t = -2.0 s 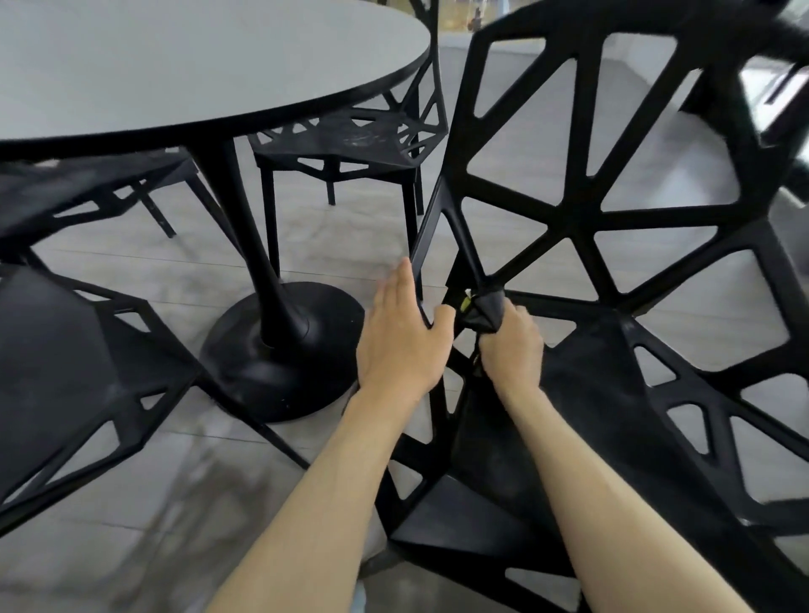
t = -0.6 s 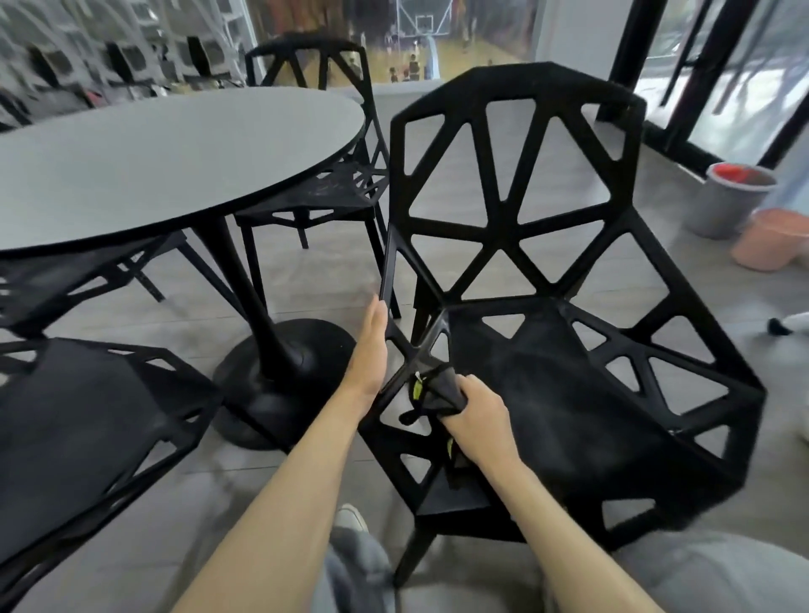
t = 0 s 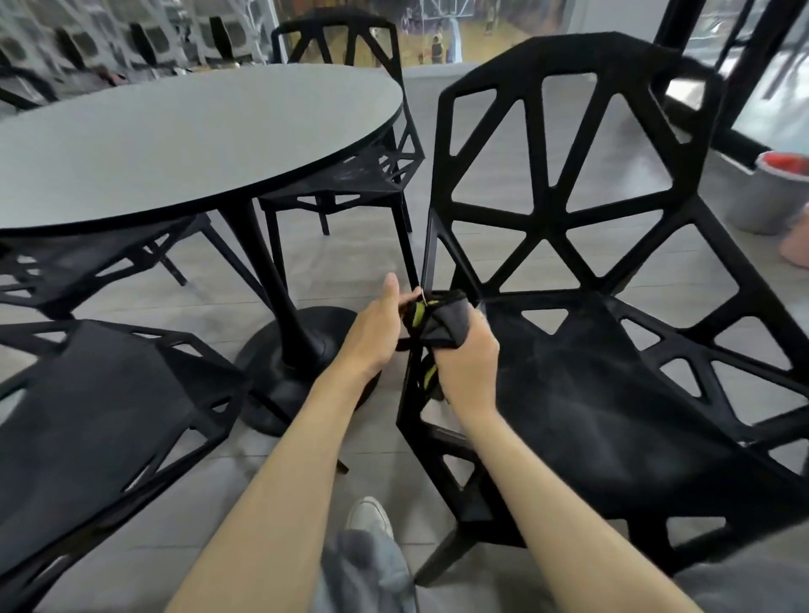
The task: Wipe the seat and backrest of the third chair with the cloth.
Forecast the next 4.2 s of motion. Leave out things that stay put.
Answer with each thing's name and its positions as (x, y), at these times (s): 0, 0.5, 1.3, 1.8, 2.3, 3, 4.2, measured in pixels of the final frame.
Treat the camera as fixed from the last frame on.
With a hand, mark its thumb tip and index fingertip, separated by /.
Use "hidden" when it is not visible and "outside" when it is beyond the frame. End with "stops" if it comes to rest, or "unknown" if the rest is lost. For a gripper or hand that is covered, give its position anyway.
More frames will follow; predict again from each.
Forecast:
dark gray and yellow cloth: (441, 322) (429, 375) (462, 350) (441, 226) (445, 230) (444, 217) (466, 378)
left hand: (392, 271)/(425, 291) (382, 266)/(429, 289) (377, 268)/(423, 290) (381, 279)/(419, 287) (384, 280)/(420, 286) (394, 275)/(422, 293) (405, 291)/(419, 306)
right hand: (438, 333)/(435, 315) (446, 391)/(432, 372) (465, 362)/(456, 346) (445, 241)/(442, 220) (450, 247)/(447, 227) (453, 237)/(446, 212) (487, 394)/(476, 384)

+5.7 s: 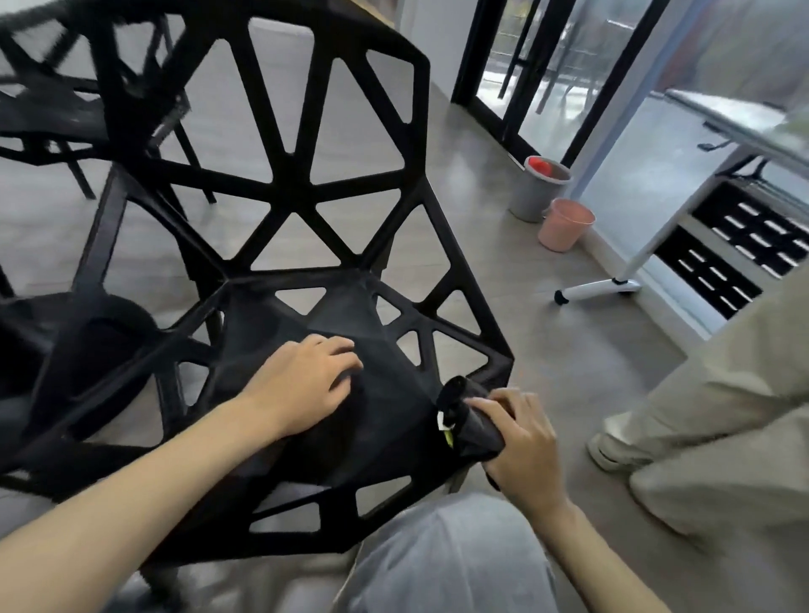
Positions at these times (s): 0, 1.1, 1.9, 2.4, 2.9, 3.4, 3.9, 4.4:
dark gray and yellow cloth: (466, 422) (449, 272) (446, 268) (411, 198) (420, 216) (399, 205) (356, 261) (438, 270)
left hand: (351, 373)/(358, 369) (288, 327)/(287, 313) (321, 365)/(309, 379) (316, 360)/(331, 334) (309, 371)/(331, 334) (321, 365)/(334, 331) (322, 367)/(332, 331) (309, 373)/(329, 338)
right hand: (490, 433)/(477, 403) (466, 286)/(453, 258) (469, 282)/(450, 252) (429, 201)/(412, 184) (439, 220)/(417, 204) (425, 214)/(410, 198) (382, 272)/(367, 258) (467, 278)/(452, 259)

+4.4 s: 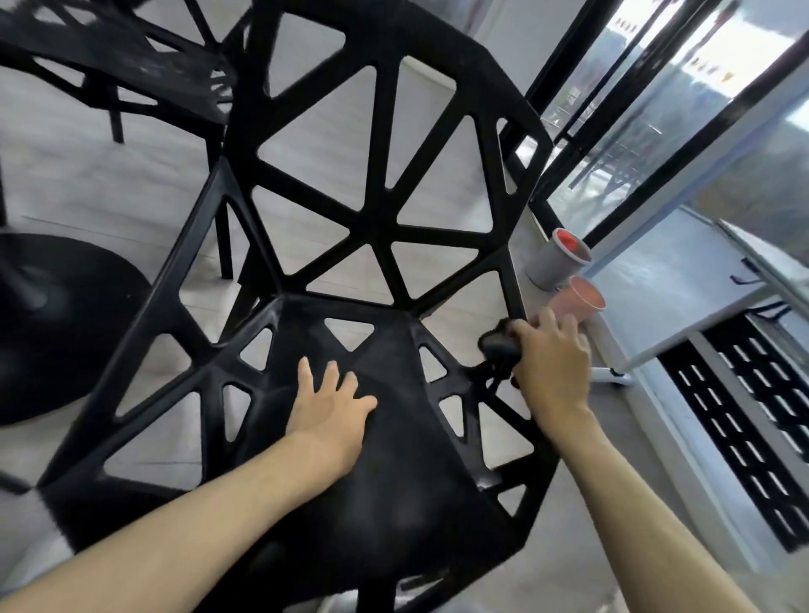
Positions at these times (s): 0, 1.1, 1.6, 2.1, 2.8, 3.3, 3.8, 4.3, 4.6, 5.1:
dark gray and yellow cloth: (501, 346) (452, 378) (420, 432) (316, 569) (351, 518) (410, 550) outside (110, 443) (17, 268) (0, 153)
black lattice chair: (348, 308) (348, 308) (348, 308) (348, 308) (374, 297) (364, 325) (340, 376) (329, 340) stops
left hand: (344, 426)/(371, 388) (350, 418)/(375, 383) (332, 409)/(362, 369) (216, 394)/(223, 307) (242, 251)/(219, 248) (209, 355)/(186, 347) (90, 497)/(121, 533) outside outside outside
right hand: (530, 364)/(519, 340) (473, 404)/(464, 373) (446, 444)/(436, 409) (336, 609)/(325, 552) (382, 525)/(371, 493) (431, 595)/(421, 531) outside/(394, 612) (148, 431)/(71, 438) (47, 286)/outside (22, 166)/outside

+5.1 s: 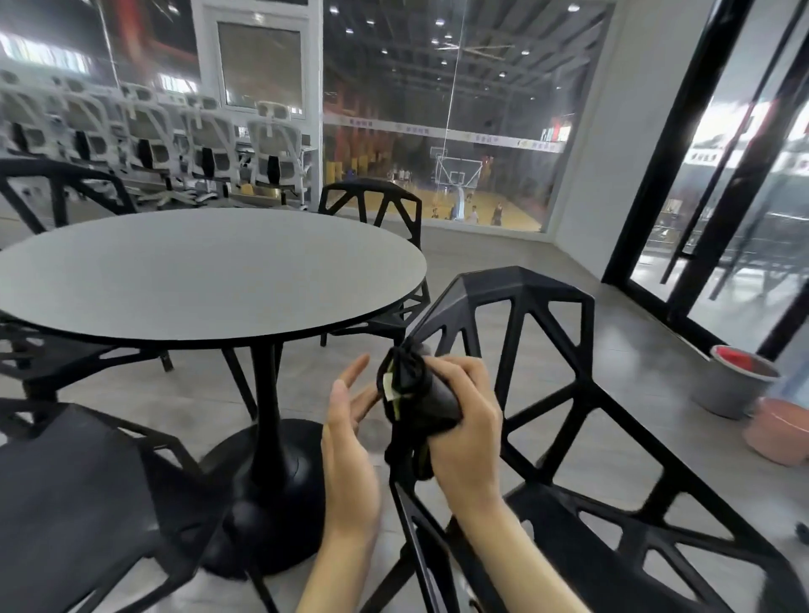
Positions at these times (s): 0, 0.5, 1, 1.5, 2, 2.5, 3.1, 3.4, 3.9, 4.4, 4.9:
dark gray and yellow cloth: (417, 396) (422, 352) (436, 321) (522, 256) (535, 259) (545, 265) (579, 284) (591, 292) (599, 309) (602, 329) (592, 358)
left hand: (342, 380)/(376, 354) (352, 374)/(379, 356) (373, 310)/(400, 318) (452, 266)/(442, 271) (473, 274)/(451, 321) (484, 287)/(454, 324) (487, 294)/(451, 325) (489, 289)/(449, 322) (488, 294)/(443, 316) stops
right hand: (418, 398)/(419, 366) (421, 359)/(424, 327) (436, 329)/(434, 286) (523, 266)/(524, 250) (538, 278)/(542, 256) (553, 280)/(557, 259) (573, 306)/(597, 282) (581, 313)/(605, 291) (586, 322)/(608, 302) (600, 346)/(608, 333) (602, 370)/(602, 359)

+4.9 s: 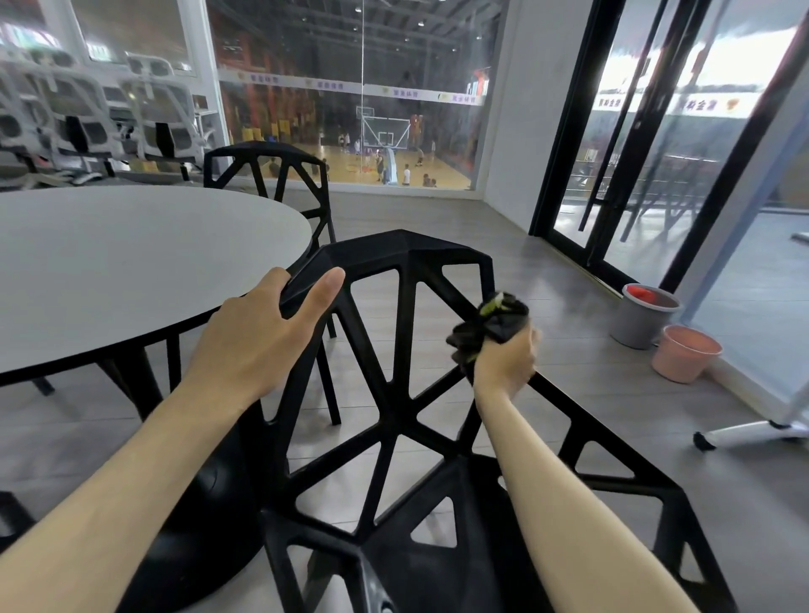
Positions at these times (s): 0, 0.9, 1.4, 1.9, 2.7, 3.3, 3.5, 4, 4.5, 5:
dark gray and yellow cloth: (496, 322) (435, 323) (393, 387) (400, 397) (380, 380) (283, 506) (292, 449) (386, 428) (401, 414) (439, 383)
left hand: (335, 273)/(297, 306) (332, 269)/(302, 303) (329, 267)/(299, 314) (327, 267)/(300, 308) (284, 278)/(280, 313) (276, 259)/(318, 245) (285, 264)/(316, 244) (290, 269)/(315, 246) stops
right hand: (506, 334)/(505, 322) (444, 323)/(431, 302) (401, 392)/(397, 386) (411, 406)/(406, 392) (385, 383)/(381, 365) (271, 501)/(277, 467) (283, 447)/(293, 419) (385, 435)/(384, 417) (414, 413)/(409, 388) (455, 407)/(452, 374)

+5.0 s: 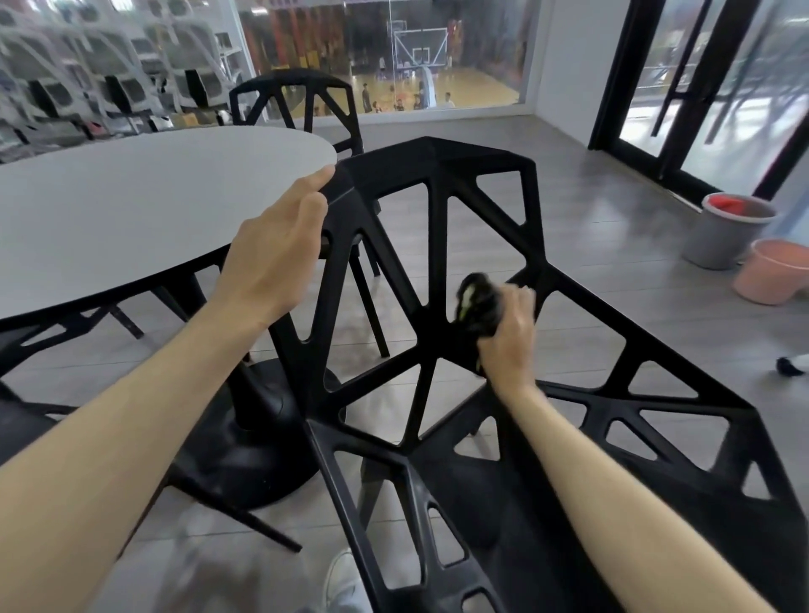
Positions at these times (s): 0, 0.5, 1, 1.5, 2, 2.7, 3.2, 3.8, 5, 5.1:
dark gray and yellow cloth: (478, 307) (536, 288) (498, 376) (461, 377) (432, 329) (427, 402) (494, 589) outside (701, 373) (714, 386)
black lattice chair: (483, 394) (483, 394) (483, 394) (483, 394) (483, 394) (483, 394) (483, 394) (504, 407) (501, 312) (518, 310)
left hand: (308, 190)/(332, 159) (311, 191)/(332, 160) (313, 190)/(333, 158) (311, 190)/(331, 158) (312, 190)/(332, 159) (314, 190)/(333, 160) (325, 262)/(281, 208) (422, 578)/(321, 514) (439, 336)/(385, 302) (448, 324)/(400, 281)
right hand: (496, 330)/(491, 297) (547, 313)/(549, 295) (518, 388)/(512, 372) (478, 391)/(471, 375) (446, 331)/(440, 333) (435, 405)/(430, 404) (532, 595)/(501, 542) outside (701, 386)/(694, 383) (714, 389)/(710, 388)

